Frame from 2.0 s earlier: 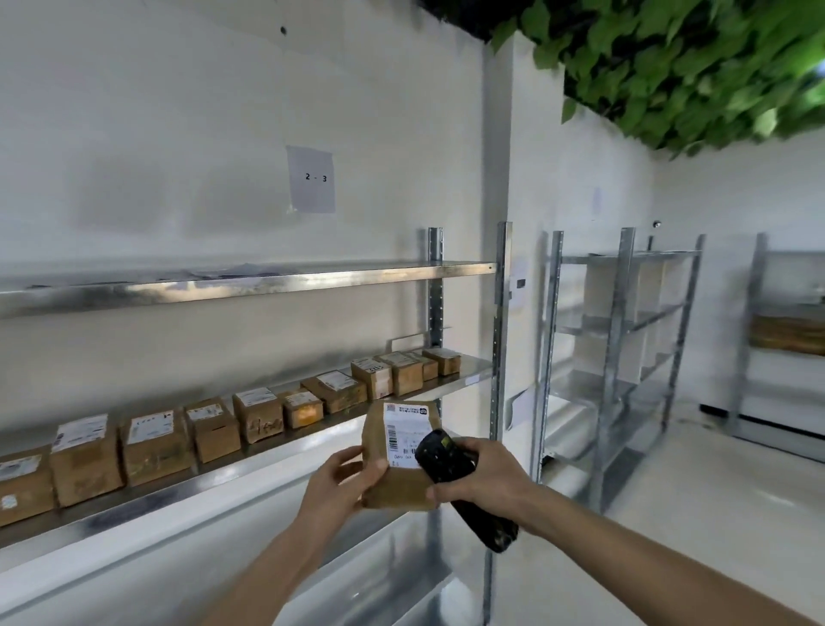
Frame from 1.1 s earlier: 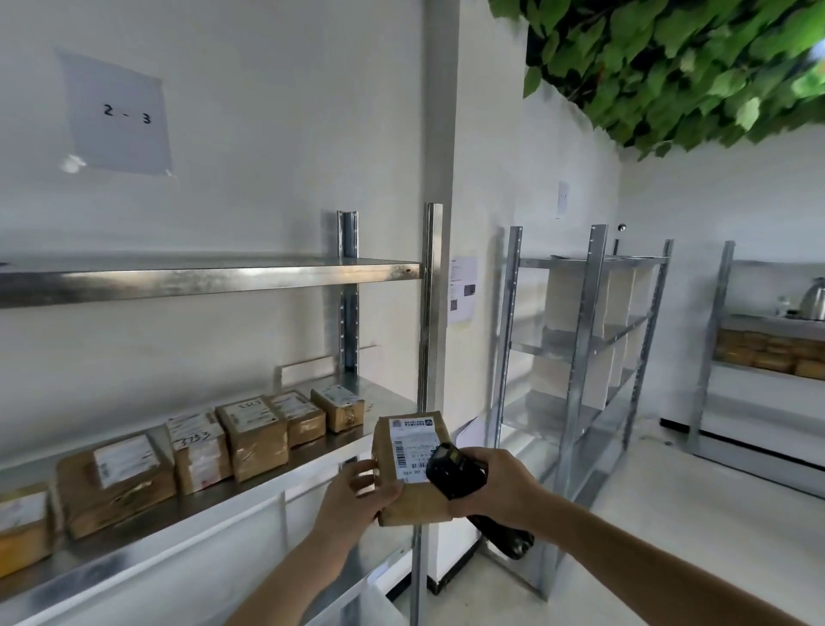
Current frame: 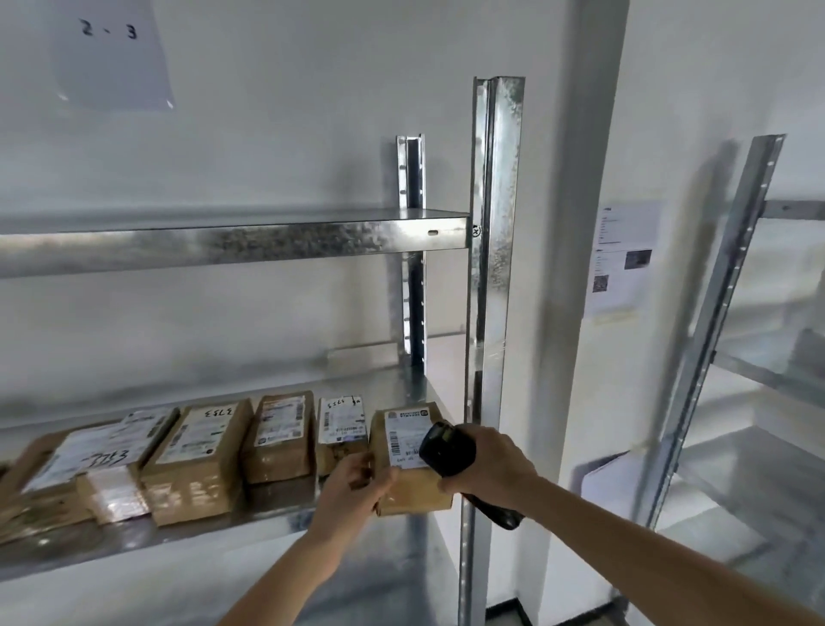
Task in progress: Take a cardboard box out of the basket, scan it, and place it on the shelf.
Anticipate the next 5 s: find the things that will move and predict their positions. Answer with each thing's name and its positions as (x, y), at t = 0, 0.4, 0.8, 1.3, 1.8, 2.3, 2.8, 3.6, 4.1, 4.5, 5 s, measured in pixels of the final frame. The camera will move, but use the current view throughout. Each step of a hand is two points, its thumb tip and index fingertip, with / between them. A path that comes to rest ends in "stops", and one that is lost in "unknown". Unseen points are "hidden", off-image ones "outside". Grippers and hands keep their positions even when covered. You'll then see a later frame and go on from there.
black handheld barcode scanner: (464, 471) (441, 451) (446, 464) (438, 454) (444, 467) (323, 479) outside hidden hidden hidden hidden
small cardboard box with white label: (410, 459) (403, 451) (404, 442) (401, 430) (408, 426) stops
left hand: (401, 472)/(379, 461) (402, 462)/(382, 457) (398, 452)/(381, 453) (392, 436)/(382, 444) (374, 439)/(363, 443) (215, 479)/(196, 449) outside unknown
right hand: (440, 492)/(446, 446) (416, 461)/(442, 423) (420, 469)/(439, 432) (409, 456)/(429, 425) (414, 474)/(432, 438) (280, 510)/(305, 451) outside unknown

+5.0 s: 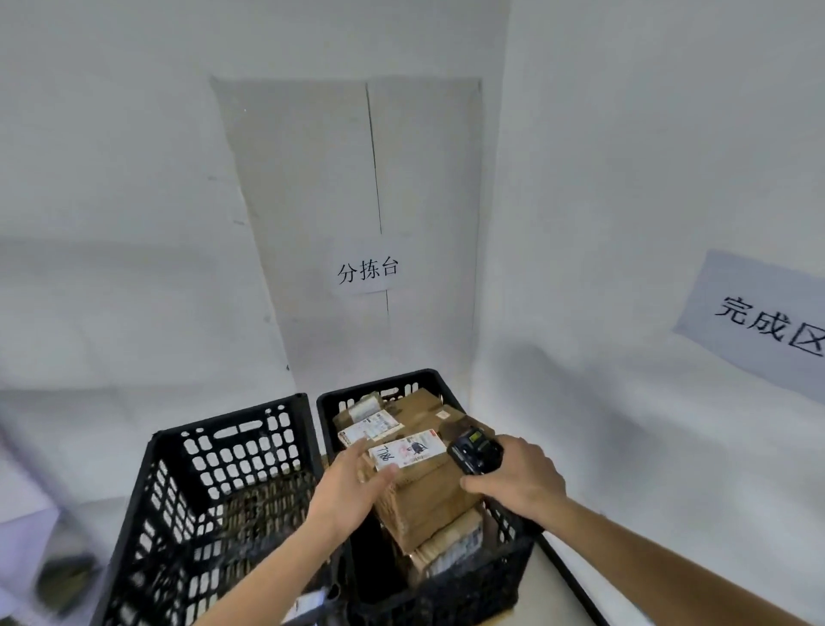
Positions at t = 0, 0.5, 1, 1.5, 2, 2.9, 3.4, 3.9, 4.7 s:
black handheld barcode scanner: (485, 465) (479, 445) (503, 447) outside hidden hidden hidden hidden hidden
printed cardboard box marked 7786: (425, 475) (418, 475) (433, 451) (534, 460) outside hidden hidden hidden hidden
left hand: (398, 462)/(363, 432) (405, 456)/(373, 450) (385, 451)/(367, 430) (429, 516)/(405, 439) unknown
right hand: (458, 485)/(480, 456) (453, 454)/(474, 432) (472, 456)/(498, 434) (621, 607)/(699, 554) unknown

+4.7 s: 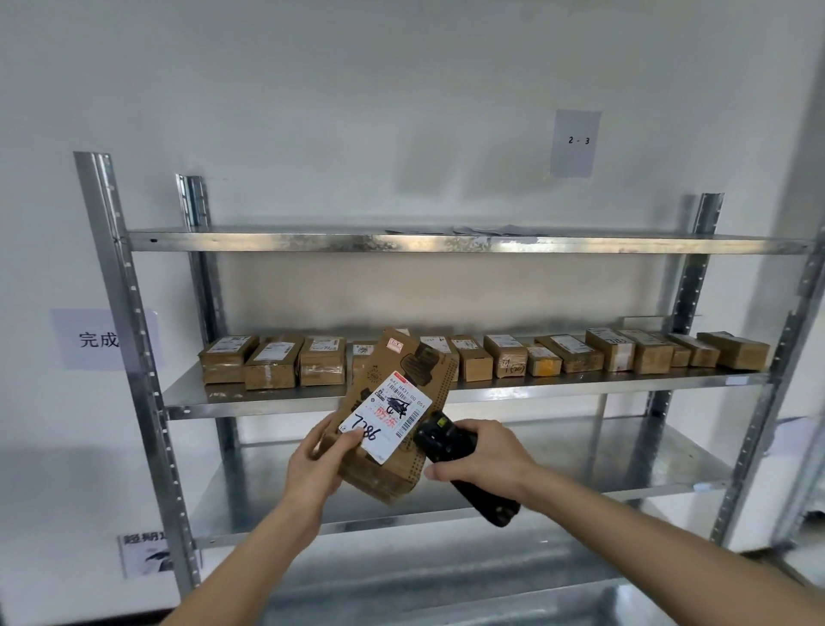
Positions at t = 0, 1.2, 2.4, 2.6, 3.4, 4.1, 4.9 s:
black handheld barcode scanner: (462, 465) (266, 519) (265, 498) (266, 496) (269, 492) (256, 507) outside
printed cardboard box marked 7786: (391, 414) (232, 505) (236, 485) stops
left hand: (364, 434)/(347, 418) (202, 519)/(202, 517) (213, 494)/(215, 492) (215, 492)/(215, 489) (217, 486)/(216, 489) (185, 511)/(178, 505) outside
right hand: (424, 476)/(439, 447) (242, 539)/(254, 507) (247, 510)/(259, 488) (249, 506)/(260, 487) (249, 499)/(262, 482) (236, 515)/(249, 492) outside

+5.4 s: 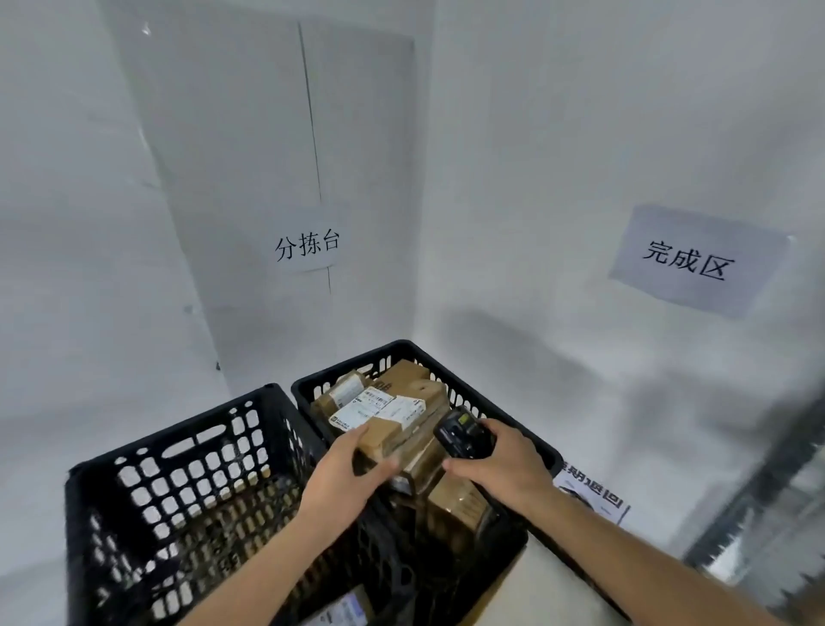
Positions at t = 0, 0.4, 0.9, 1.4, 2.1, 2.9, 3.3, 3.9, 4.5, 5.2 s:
black handheld barcode scanner: (472, 447) (455, 398) (449, 397) (513, 380) hidden hidden hidden hidden hidden outside
slim cardboard box with hang tab: (402, 421) (402, 421) (398, 417) (434, 391) outside hidden hidden hidden hidden outside
left hand: (398, 456)/(366, 418) (398, 432)/(354, 414) (396, 436)/(365, 429) (418, 403)/(374, 374) outside unknown
right hand: (444, 469)/(462, 436) (433, 411)/(447, 388) (427, 403)/(442, 385) (480, 391)/(501, 364) unknown

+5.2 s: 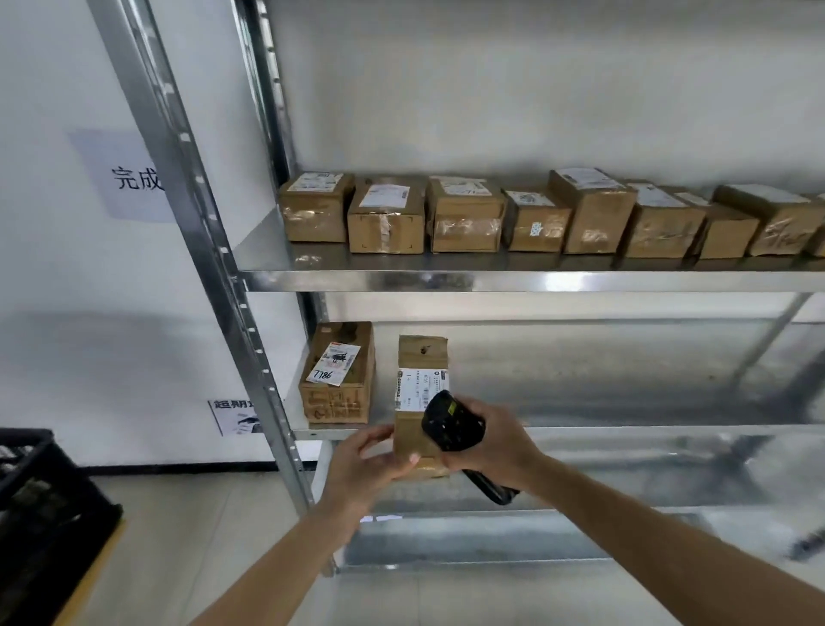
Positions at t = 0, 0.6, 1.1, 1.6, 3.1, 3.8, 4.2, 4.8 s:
black handheld barcode scanner: (463, 439) (430, 418) (423, 399) (421, 391) (169, 505) outside outside outside
slim cardboard box with hang tab: (421, 403) (405, 396) (399, 381) (397, 374) stops
left hand: (422, 463)/(403, 431) (413, 421)/(391, 405) (397, 412)/(384, 390) (396, 401)/(383, 383) outside outside outside outside
right hand: (446, 471)/(437, 413) (414, 436)/(417, 397) (409, 413)/(412, 386) (406, 403)/(410, 373) (115, 540)/(157, 481) outside outside outside

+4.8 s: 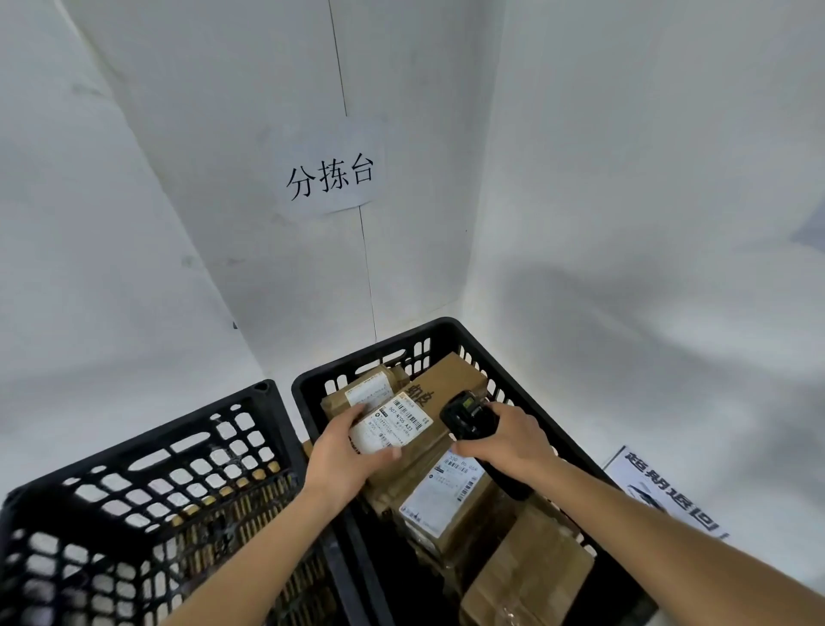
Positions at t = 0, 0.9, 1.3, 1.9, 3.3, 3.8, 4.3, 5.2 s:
black handheld barcode scanner: (480, 431) (510, 476) outside hidden hidden hidden hidden hidden
long cardboard box with black characters: (415, 416) (448, 404) (657, 551) hidden hidden hidden hidden outside
left hand: (400, 453)/(363, 403) (427, 480)/(373, 396) outside unknown
right hand: (452, 449)/(469, 415) (456, 466)/(490, 429) outside unknown

